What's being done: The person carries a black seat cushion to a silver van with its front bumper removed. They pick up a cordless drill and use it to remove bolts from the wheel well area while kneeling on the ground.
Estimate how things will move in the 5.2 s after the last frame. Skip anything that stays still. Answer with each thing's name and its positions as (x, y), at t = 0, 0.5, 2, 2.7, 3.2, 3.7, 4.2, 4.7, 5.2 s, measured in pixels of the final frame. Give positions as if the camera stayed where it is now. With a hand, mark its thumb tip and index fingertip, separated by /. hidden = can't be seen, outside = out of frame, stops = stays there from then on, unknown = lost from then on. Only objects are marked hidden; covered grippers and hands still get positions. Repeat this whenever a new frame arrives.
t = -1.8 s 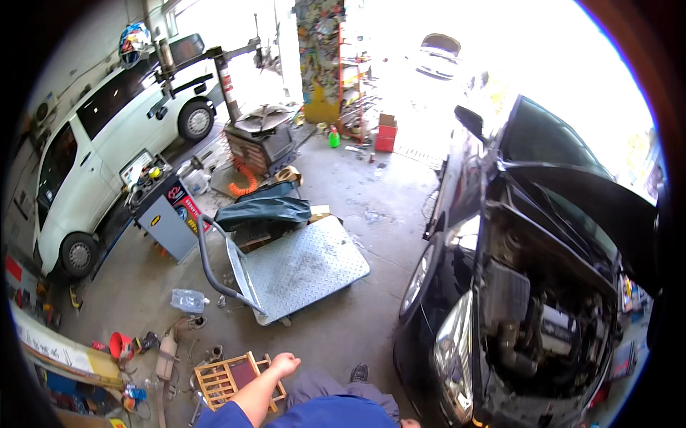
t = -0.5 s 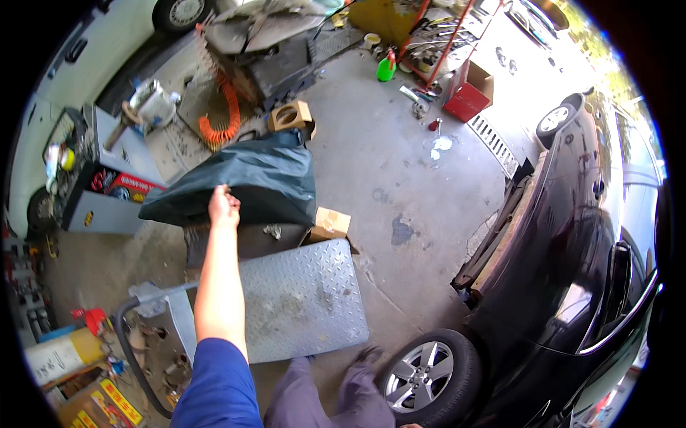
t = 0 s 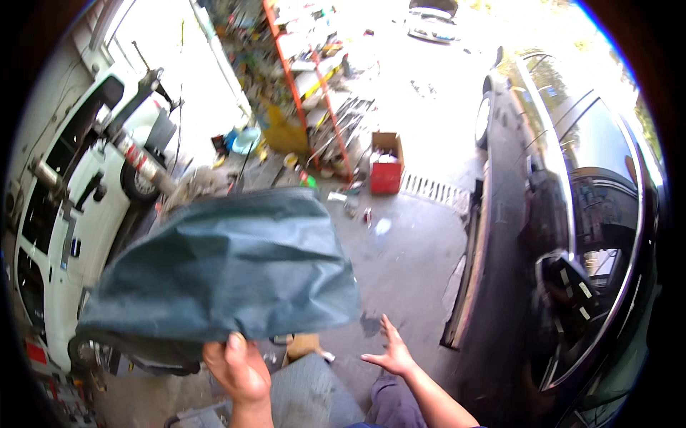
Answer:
dark green cushion bag with handles: (230, 267) (383, 117) (454, 18) (415, 12) (376, 17) (346, 21) (324, 19) (288, 22) (254, 26)
left hand: (228, 338)/(228, 319) (342, 133)/(347, 156) (417, 52)/(418, 53) (396, 85)/(395, 85) (363, 50)/(363, 50) (347, 66)/(346, 66) (312, 69)/(311, 71) (273, 55)/(274, 56) (268, 62)/(269, 63)
right hand: (367, 354)/(385, 321) (444, 155)/(445, 160) (500, 41)/(506, 45) (442, 21)/(444, 25) (402, 13)/(403, 15) (367, 12)/(369, 14) (338, 7)/(341, 8) (299, 10)/(302, 11) (261, 19)/(262, 20)

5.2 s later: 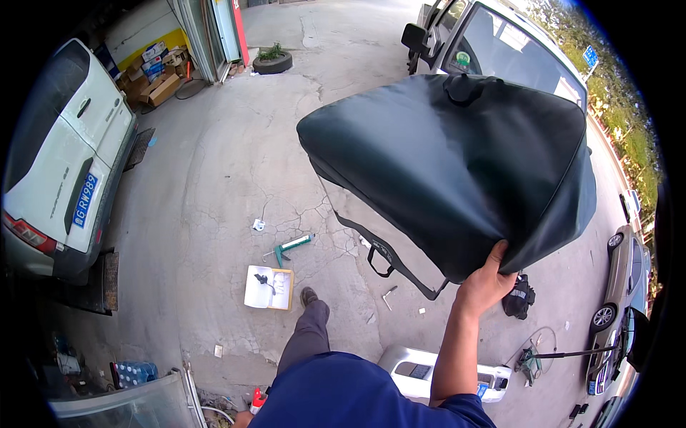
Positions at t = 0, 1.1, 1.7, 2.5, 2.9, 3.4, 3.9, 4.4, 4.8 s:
dark green cushion bag with handles: (450, 171) (322, 39) (356, 69) (347, 138) (345, 148) (354, 158) stops
left hand: (253, 409)/(255, 413) (283, 49)/(279, 49) (313, 34)/(316, 33) (287, 42)/(286, 42) (306, 48)/(307, 48) (330, 52)/(331, 53) (344, 62)/(343, 64) (361, 79)/(359, 81) (359, 76)/(355, 77)
right hand: (506, 241)/(504, 237) (334, 36)/(337, 37) (351, 69)/(351, 73) (321, 115)/(316, 115) (316, 124)/(311, 125) (307, 120)/(305, 123) (275, 95)/(275, 96) (274, 87)/(274, 87) (258, 114)/(260, 116)

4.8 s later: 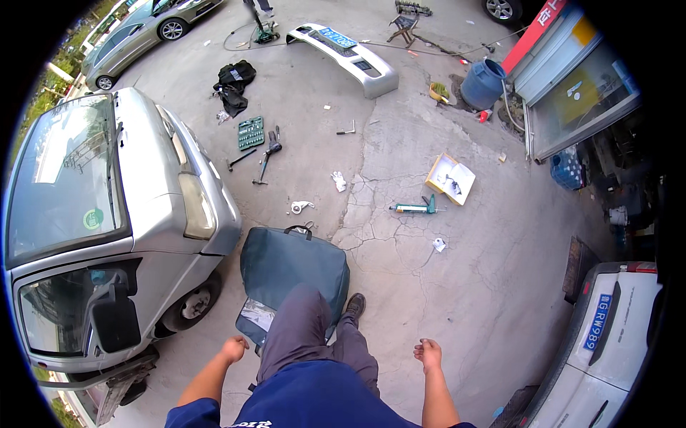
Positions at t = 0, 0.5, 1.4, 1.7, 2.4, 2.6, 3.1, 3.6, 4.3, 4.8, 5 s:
blue cordless drill: (273, 142) (273, 142) (273, 142) (273, 142) (280, 133) (278, 130) (276, 138) (290, 124) (278, 122) (263, 102) (257, 93)
silver screwdriver bit socket: hidden hidden hidden hidden hidden hidden hidden hidden (259, 125) (254, 93) (245, 81)
left hand: (243, 343)/(248, 347) (285, 271)/(289, 275) (284, 116)/(286, 119) (288, 131)/(291, 130) (278, 131)/(284, 136) (280, 126)/(283, 132) (275, 134)/(278, 136) (291, 119)/(296, 126) (281, 117)/(281, 125) (262, 99)/(257, 105) (255, 86)/(249, 93)
right hand: (424, 341)/(419, 341) (441, 241)/(440, 246) (296, 109)/(294, 111) (276, 135)/(273, 137) (281, 124)/(278, 127) (271, 127)/(272, 130) (262, 142)/(266, 142) (256, 139)/(259, 138) (259, 123)/(261, 124) (253, 92)/(254, 94) (243, 80)/(244, 81)

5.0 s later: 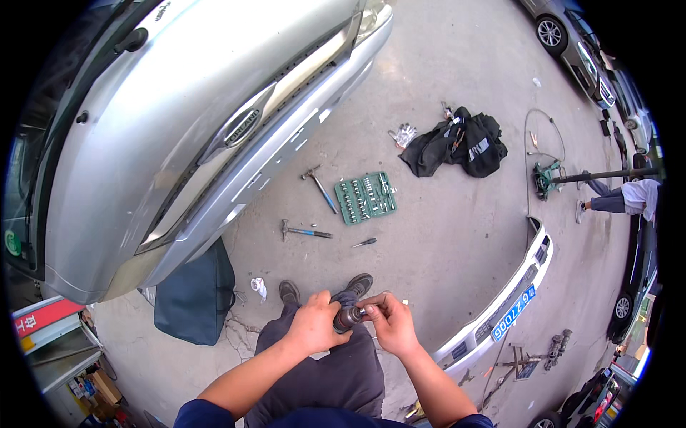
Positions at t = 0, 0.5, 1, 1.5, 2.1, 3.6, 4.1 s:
blue cordless drill: (345, 318) (227, 416) (140, 424) (135, 362) (145, 357) (86, 295) (95, 282)
silver screwdriver bit socket: (364, 312) (189, 399) (111, 417) hidden hidden hidden hidden
left hand: (347, 333)/(335, 315) outside/(207, 426) outside outside (111, 395)/(111, 391) (60, 186)/(61, 186) (78, 216)/(81, 214)
right hand: (369, 306)/(367, 307) outside outside/(118, 426) (128, 380)/(126, 366) (135, 373)/(140, 372) (77, 293)/(82, 298) (85, 282)/(91, 290)

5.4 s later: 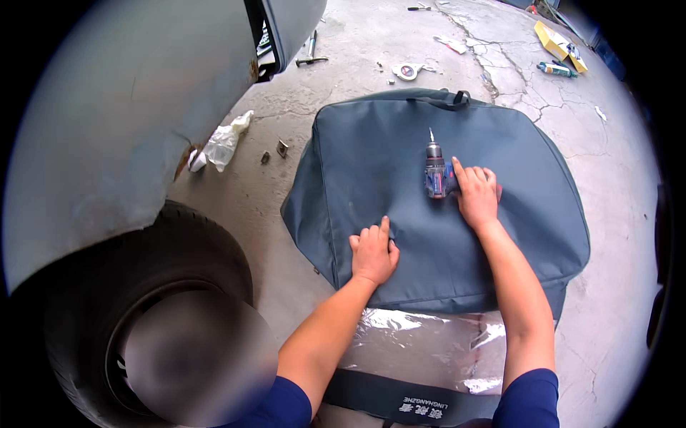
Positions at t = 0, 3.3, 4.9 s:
blue cordless drill: (439, 177) (269, 143) (265, 158)
silver screwdriver bit socket: (432, 136) (217, 121) (215, 129)
left hand: (390, 244)/(383, 218) (232, 85)/(236, 121) (225, 131)/(214, 126)
right hand: (459, 196)/(456, 162) (292, 151)/(259, 153) (277, 161)/(238, 155)

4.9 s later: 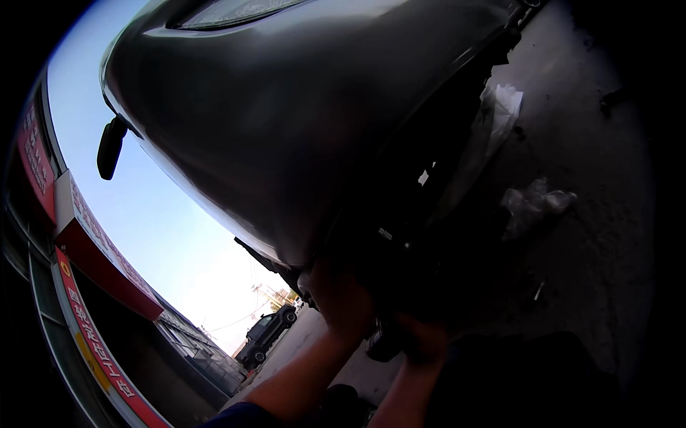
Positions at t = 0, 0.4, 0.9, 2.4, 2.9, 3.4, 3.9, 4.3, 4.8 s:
blue cordless drill: (413, 300) (468, 304) (527, 325) (501, 321) (493, 318) (457, 315) (436, 301) (435, 293) (431, 292)
silver screwdriver bit socket: (386, 234) (443, 240) (529, 251) (466, 255) (454, 263) (405, 267) (379, 253) (381, 244) (376, 243)
left hand: (356, 254)/(349, 243) (396, 282)/(402, 266) (564, 250)/(564, 251) (466, 233)/(468, 240) (457, 249)/(456, 253) (327, 284)/(252, 284) (343, 231)/(237, 203) (346, 229)/(233, 198) (347, 226)/(233, 201)
right hand: (391, 315)/(405, 270) (439, 323)/(456, 291) (478, 322)/(496, 301) (458, 337)/(475, 313) (452, 340)/(474, 313) (421, 332)/(436, 306) (400, 324)/(413, 293) (399, 316)/(411, 291) (398, 313)/(409, 282)

